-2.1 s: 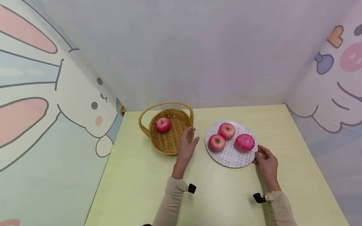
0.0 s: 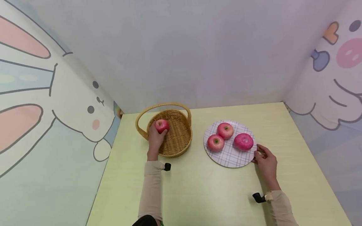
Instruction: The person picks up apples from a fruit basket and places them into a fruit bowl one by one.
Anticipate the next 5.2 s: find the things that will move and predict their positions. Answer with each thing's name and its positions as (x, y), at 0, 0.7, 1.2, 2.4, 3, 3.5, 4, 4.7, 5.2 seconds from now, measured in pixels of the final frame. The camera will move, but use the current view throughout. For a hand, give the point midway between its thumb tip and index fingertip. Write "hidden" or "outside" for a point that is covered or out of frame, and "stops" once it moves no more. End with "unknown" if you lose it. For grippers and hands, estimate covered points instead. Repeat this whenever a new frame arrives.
red apple: (162, 126) (162, 126) (162, 126) (163, 126) (165, 128) (168, 129) (173, 131) (184, 133) (194, 135)
left hand: (160, 126) (160, 126) (161, 125) (162, 126) (165, 127) (169, 128) (174, 130) (185, 132) (195, 135)

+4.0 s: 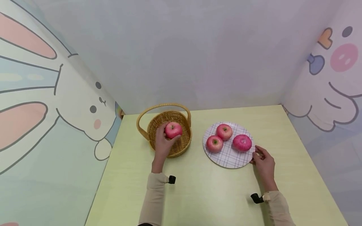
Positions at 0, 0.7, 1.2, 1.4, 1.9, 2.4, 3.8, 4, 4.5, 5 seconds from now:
red apple: (173, 131) (183, 132) (193, 134) (198, 136) (213, 143) (224, 152) (232, 156) stops
left hand: (174, 130) (185, 132) (194, 135) (200, 137) (216, 145) (227, 154) (235, 157) stops

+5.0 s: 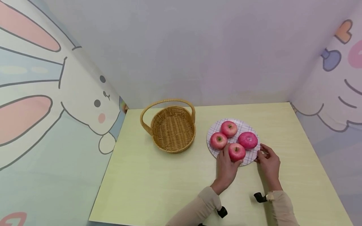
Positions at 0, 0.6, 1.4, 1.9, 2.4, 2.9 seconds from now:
left hand: (238, 153) (238, 153) (232, 154) (225, 153) (207, 153) (184, 151)

